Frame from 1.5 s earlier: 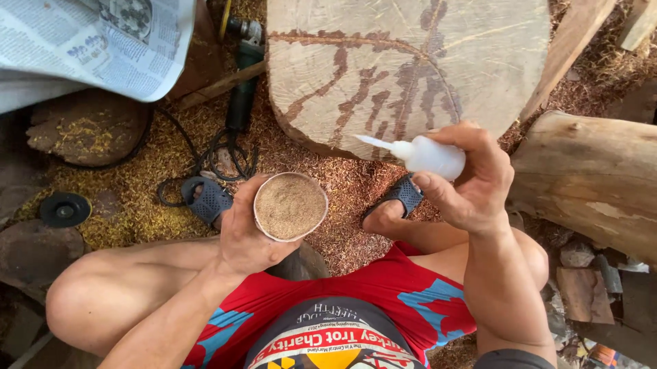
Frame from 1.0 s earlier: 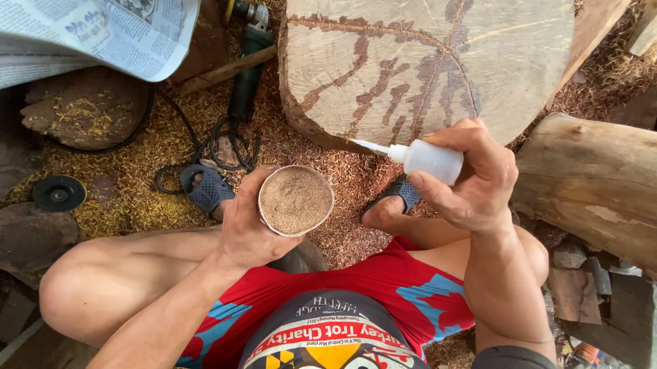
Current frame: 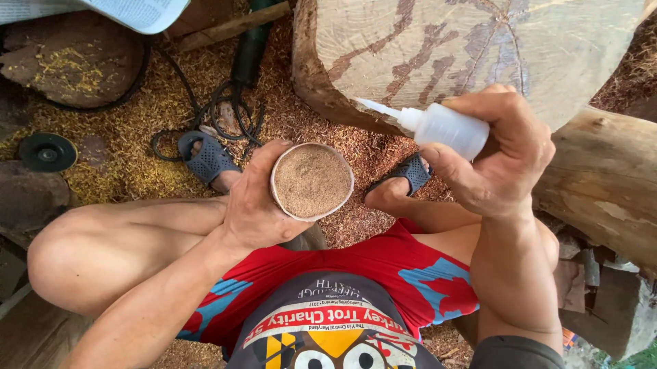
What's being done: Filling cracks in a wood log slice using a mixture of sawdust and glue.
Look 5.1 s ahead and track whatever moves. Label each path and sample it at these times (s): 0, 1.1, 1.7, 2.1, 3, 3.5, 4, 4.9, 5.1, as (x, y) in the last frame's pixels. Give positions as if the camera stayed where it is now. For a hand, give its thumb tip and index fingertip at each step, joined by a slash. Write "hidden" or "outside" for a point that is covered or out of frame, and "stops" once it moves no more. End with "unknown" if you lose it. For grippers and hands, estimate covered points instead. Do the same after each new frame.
white plastic container of sawdust: (310, 184) (196, 122) (188, 13) outside outside outside outside outside outside
small white glue bottle with nozzle: (443, 128) outside outside outside outside outside outside outside outside
left hand: (321, 209)/(285, 146) (251, 157)/(139, 74) (263, 84)/outside outside outside outside outside outside outside
right hand: (425, 146)/(457, 107) outside outside outside outside outside outside outside outside

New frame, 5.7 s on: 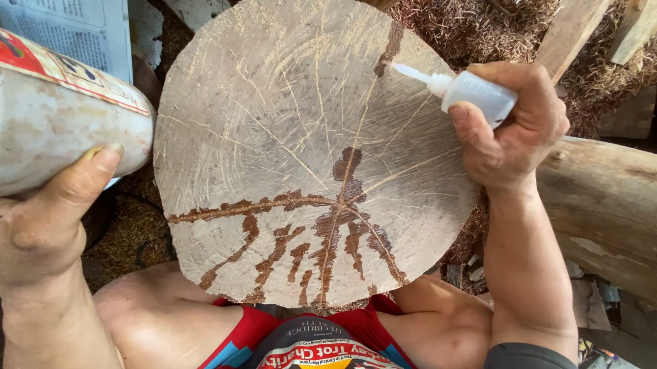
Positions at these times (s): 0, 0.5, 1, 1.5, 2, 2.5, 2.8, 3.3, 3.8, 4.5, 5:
white plastic container of sawdust: (70, 115) (74, 115) (71, 116) (77, 114) (82, 110) (83, 112) (81, 112) (81, 112) (81, 112) (78, 108) (70, 107)
small white glue bottle with nozzle: (471, 96) (466, 109) (460, 114) (463, 111) (464, 134) (448, 140) (445, 141) (455, 143) (444, 143) (432, 146) (443, 136)
left hand: (106, 161)/(81, 113) (109, 160)/(90, 121) (104, 163)/(86, 121) (101, 163)/(93, 120) (98, 164)/(92, 118) (97, 157)/(91, 116) (92, 155)/(89, 115) (95, 155)/(88, 110) (94, 159)/(89, 111) (94, 161)/(89, 112) (96, 160)/(84, 108)
right hand: (463, 105)/(480, 78) (464, 117)/(472, 94) (456, 120)/(467, 95) (458, 116)/(468, 92) (461, 146)/(469, 118) (450, 152)/(457, 126) (448, 151)/(455, 124) (454, 147)/(462, 126) (440, 155)/(454, 127) (429, 158)/(442, 127) (445, 145)/(453, 119)

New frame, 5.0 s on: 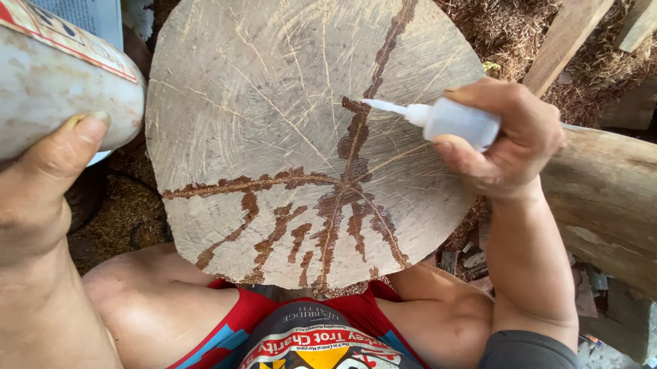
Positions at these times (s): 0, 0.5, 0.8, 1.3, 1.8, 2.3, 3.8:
small white glue bottle with nozzle: (453, 122) (440, 84) (441, 71) (440, 54) (452, 30) (445, 49) (462, 170)
left hand: (91, 137)/(78, 82) (94, 136)/(82, 88) (99, 134)/(86, 87) (100, 130)/(80, 83) (98, 133)/(76, 82) (93, 135)/(74, 85) (71, 127)/(65, 92)
right hand: (455, 131)/(464, 104) (434, 103)/(450, 71) (434, 81)/(448, 57) (431, 62)/(449, 35) (448, 40)/(460, 20) (439, 65)/(448, 41) (458, 179)/(470, 147)

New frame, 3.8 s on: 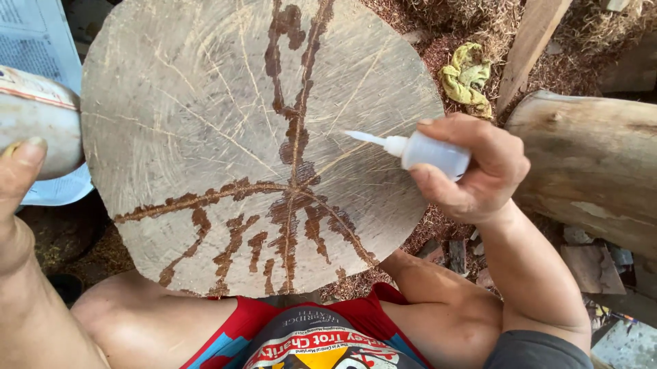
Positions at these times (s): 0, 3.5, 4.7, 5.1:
white plastic container of sawdust: (37, 119) (24, 117) (20, 119) (15, 117)
small white glue bottle with nozzle: (427, 154) (462, 114) (448, 93) (418, 126)
right hand: (422, 164)/(433, 128) (464, 119)/(475, 89) (453, 93)/(457, 69) (409, 129)/(426, 103)

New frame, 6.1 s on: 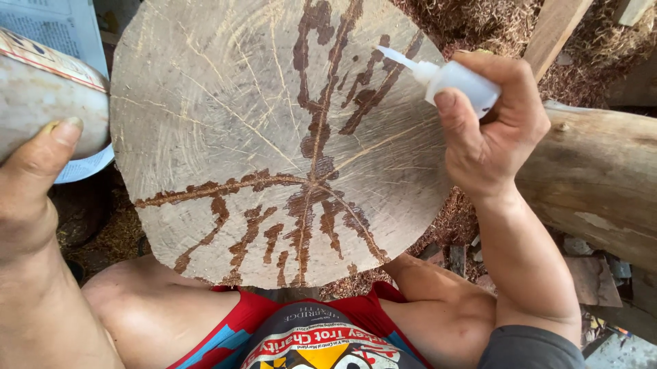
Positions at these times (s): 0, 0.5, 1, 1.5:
small white glue bottle with nozzle: (456, 86) (441, 73) (457, 137) (417, 148)
left hand: (67, 146)/(55, 93) (73, 140)/(69, 98) (67, 141)/(64, 96) (69, 139)/(65, 91)
right hand: (453, 97)/(461, 71) (433, 77)/(448, 57) (466, 133)/(463, 116) (402, 156)/(419, 123)

